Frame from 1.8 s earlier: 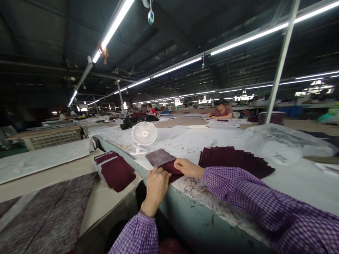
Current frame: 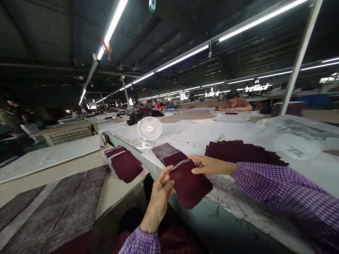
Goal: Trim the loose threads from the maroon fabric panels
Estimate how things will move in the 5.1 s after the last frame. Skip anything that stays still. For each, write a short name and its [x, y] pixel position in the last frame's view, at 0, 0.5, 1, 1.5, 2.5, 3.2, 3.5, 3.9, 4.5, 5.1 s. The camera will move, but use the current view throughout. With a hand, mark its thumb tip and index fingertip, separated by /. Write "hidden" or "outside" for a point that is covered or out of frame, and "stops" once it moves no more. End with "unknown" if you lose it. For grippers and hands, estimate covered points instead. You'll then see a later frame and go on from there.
maroon fabric panel: [190, 183] [198, 182] [200, 186] [201, 188] [201, 187] [199, 187] [197, 188] [196, 188] [203, 181] [202, 179]
left hand: [177, 180]/[172, 167] [187, 163]/[186, 159] [190, 168]/[193, 164] [192, 167]/[196, 169] [194, 168]/[199, 171] [187, 172]/[190, 172] [181, 174]/[184, 174] [181, 175]/[184, 174] [184, 170]/[187, 171] [184, 168]/[184, 168]
right hand: [193, 171]/[187, 158] [197, 171]/[185, 157] [202, 172]/[195, 159] [206, 171]/[202, 172] [206, 169]/[199, 164] [204, 169]/[195, 167] [206, 170]/[194, 170] [200, 169]/[187, 173] [197, 164]/[192, 161] [195, 168]/[189, 169]

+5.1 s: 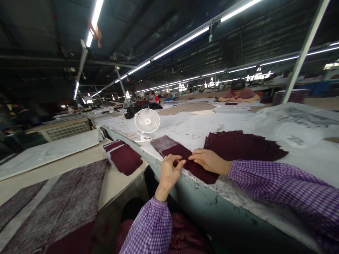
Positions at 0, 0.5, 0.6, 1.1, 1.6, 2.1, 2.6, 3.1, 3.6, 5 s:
maroon fabric panel: [201, 170] [203, 171] [203, 171] [204, 161] [207, 166] [232, 141] stops
maroon fabric panel: [177, 152] [177, 152] [177, 152] [177, 152] [177, 152] [177, 152] [170, 153] [177, 150] [201, 119] [197, 176]
left hand: [183, 160]/[184, 159] [182, 163]/[184, 166] [182, 164]/[184, 166] [178, 166]/[179, 161] [181, 159]/[182, 163] [173, 157]/[176, 159] [156, 151]/[159, 152] [176, 158]/[174, 161] [173, 157]/[174, 156] [190, 155]/[188, 152]
right hand: [195, 160]/[188, 160] [195, 161]/[186, 162] [195, 162]/[185, 163] [196, 161]/[185, 159] [198, 162]/[195, 150] [226, 130]/[224, 120] [178, 152]/[180, 154] [182, 146]/[185, 150] [202, 117]/[203, 122] [203, 166]/[191, 151]

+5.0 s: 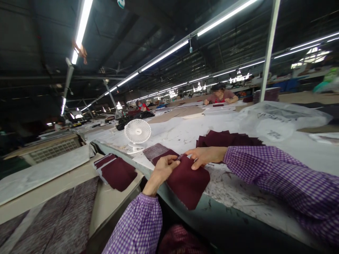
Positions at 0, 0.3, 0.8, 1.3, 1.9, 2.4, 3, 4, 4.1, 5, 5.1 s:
maroon fabric panel: [188, 181] [192, 180] [194, 181] [194, 181] [190, 180] [186, 182] [182, 184] [181, 186] [182, 184] [198, 146] [205, 138]
left hand: [180, 161]/[179, 158] [183, 162]/[186, 160] [186, 162]/[191, 163] [186, 162]/[190, 164] [174, 168]/[179, 168] [173, 169]/[177, 172] [163, 174]/[166, 173] [165, 170]/[169, 183] [167, 172]/[169, 181] [166, 169]/[168, 171] [168, 168]/[167, 166]
right hand: [193, 170]/[182, 157] [196, 167]/[189, 154] [197, 163]/[195, 166] [194, 161]/[186, 157] [193, 162]/[185, 162] [194, 164]/[182, 167] [190, 166]/[173, 171] [188, 166]/[168, 173] [188, 166]/[169, 172] [191, 134]/[193, 138] [200, 126]/[203, 130]

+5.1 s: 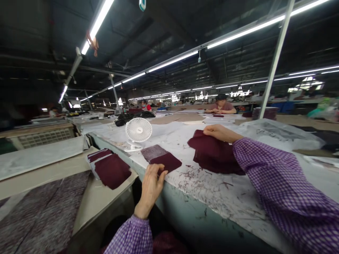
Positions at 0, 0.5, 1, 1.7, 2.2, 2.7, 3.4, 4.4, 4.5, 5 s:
maroon fabric panel: [208, 146] [217, 152] [220, 151] stops
maroon fabric panel: [166, 162] [165, 159] [166, 160] [161, 156] [166, 162] [169, 163] hidden [192, 195] stops
left hand: [167, 171]/[166, 170] [162, 164]/[165, 166] [160, 161]/[163, 164] [154, 161]/[157, 164] [157, 164]/[159, 169] [166, 162]/[166, 161] unknown
right hand: [203, 134]/[205, 138] [210, 137]/[211, 137] [214, 138]/[211, 134] unknown

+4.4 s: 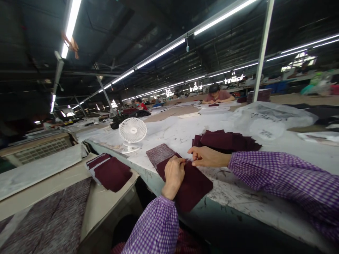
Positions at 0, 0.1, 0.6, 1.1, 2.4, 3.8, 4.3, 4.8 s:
maroon fabric panel: [192, 186] [193, 186] [195, 184] [196, 184] [195, 185] [182, 190] [180, 191] [178, 191]
left hand: [183, 163]/[186, 161] [184, 163]/[187, 161] [182, 160]/[185, 163] [179, 156]/[183, 158] [185, 165]/[190, 165] [165, 176]/[166, 173] [164, 176]/[168, 178] [158, 176]/[163, 172]
right hand: [193, 165]/[187, 156] [195, 165]/[191, 161] stops

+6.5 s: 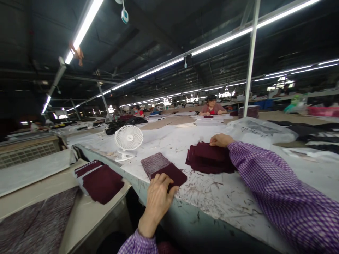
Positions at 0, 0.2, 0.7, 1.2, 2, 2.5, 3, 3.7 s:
maroon fabric panel: [211, 155] [210, 154] [200, 155] stops
maroon fabric panel: [172, 176] [172, 176] [172, 176] [169, 176] [167, 177] [166, 176] [188, 137] [171, 197]
left hand: [176, 185]/[174, 184] [176, 184]/[177, 186] [174, 183]/[177, 185] [168, 178]/[170, 181] [160, 179]/[164, 181] [161, 182]/[162, 183] [162, 182]/[164, 177] [161, 185]/[156, 172]
right hand: [213, 144]/[212, 144] [212, 145]/[209, 143] [187, 155]/[185, 157] [172, 165]/[167, 166] [171, 180]/[171, 174] [166, 171]/[171, 172] [189, 132]/[189, 136] [171, 173]/[165, 161]

